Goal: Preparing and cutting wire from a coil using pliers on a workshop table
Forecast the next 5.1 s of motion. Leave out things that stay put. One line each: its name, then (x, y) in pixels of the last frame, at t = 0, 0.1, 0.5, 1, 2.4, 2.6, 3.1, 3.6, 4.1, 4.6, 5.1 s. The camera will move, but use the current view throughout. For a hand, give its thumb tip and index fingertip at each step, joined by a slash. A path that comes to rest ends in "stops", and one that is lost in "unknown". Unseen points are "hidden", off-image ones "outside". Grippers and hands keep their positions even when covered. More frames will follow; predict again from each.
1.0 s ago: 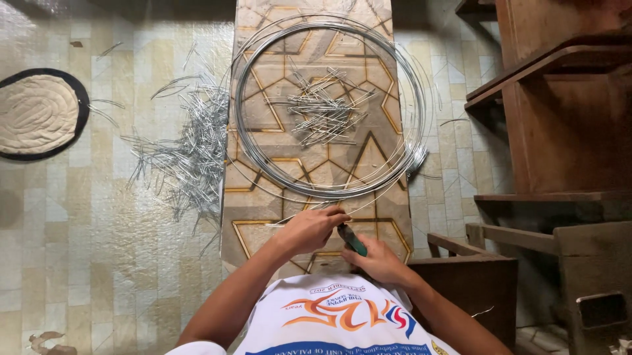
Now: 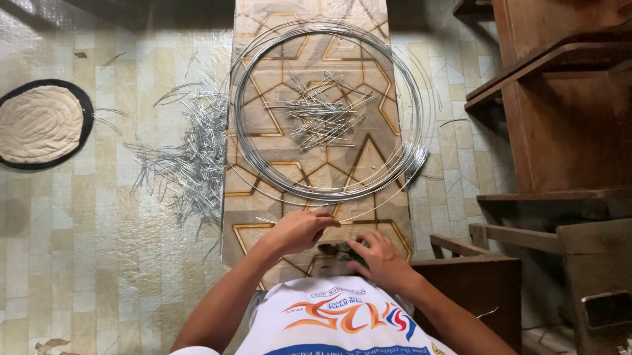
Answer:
short cut wire piece: hidden hidden hidden hidden hidden (310, 216) (309, 224) (304, 194) (311, 196) (311, 198) (303, 206)
left hand: (321, 228)/(340, 224) (323, 230)/(335, 229) (325, 227)/(325, 223) (332, 227)/(329, 225) (312, 204)/(305, 206) (307, 235)/(306, 216) (296, 237)/(296, 233) (297, 200)/(308, 188) (306, 185)/(310, 177) (315, 196)/(317, 193) (301, 195)/(303, 196)
right hand: (348, 265)/(347, 240) (347, 246)/(351, 234) (340, 224)/(342, 223) (342, 223)/(341, 222) (336, 215)/(327, 209) (335, 210)/(327, 202) (333, 208)/(327, 202) (331, 204)/(323, 197) (337, 204)/(333, 200) (329, 205)/(324, 200) (423, 152)/(428, 143)

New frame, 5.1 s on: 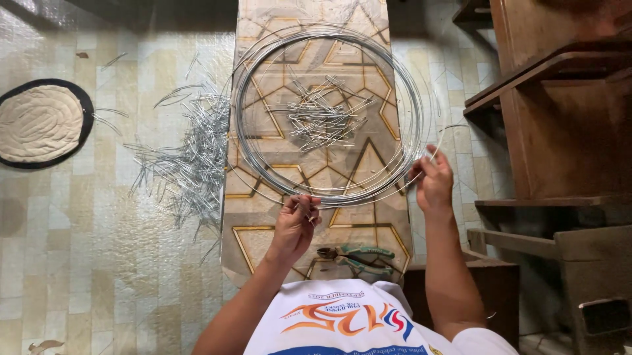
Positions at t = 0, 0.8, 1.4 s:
short cut wire piece: (305, 209) (284, 222) (293, 230)
left hand: (303, 198)/(306, 199) (283, 204)/(284, 206) (292, 209)/(292, 214)
right hand: (425, 158)/(430, 148) (428, 124)/(435, 123) (393, 93)/(419, 98)

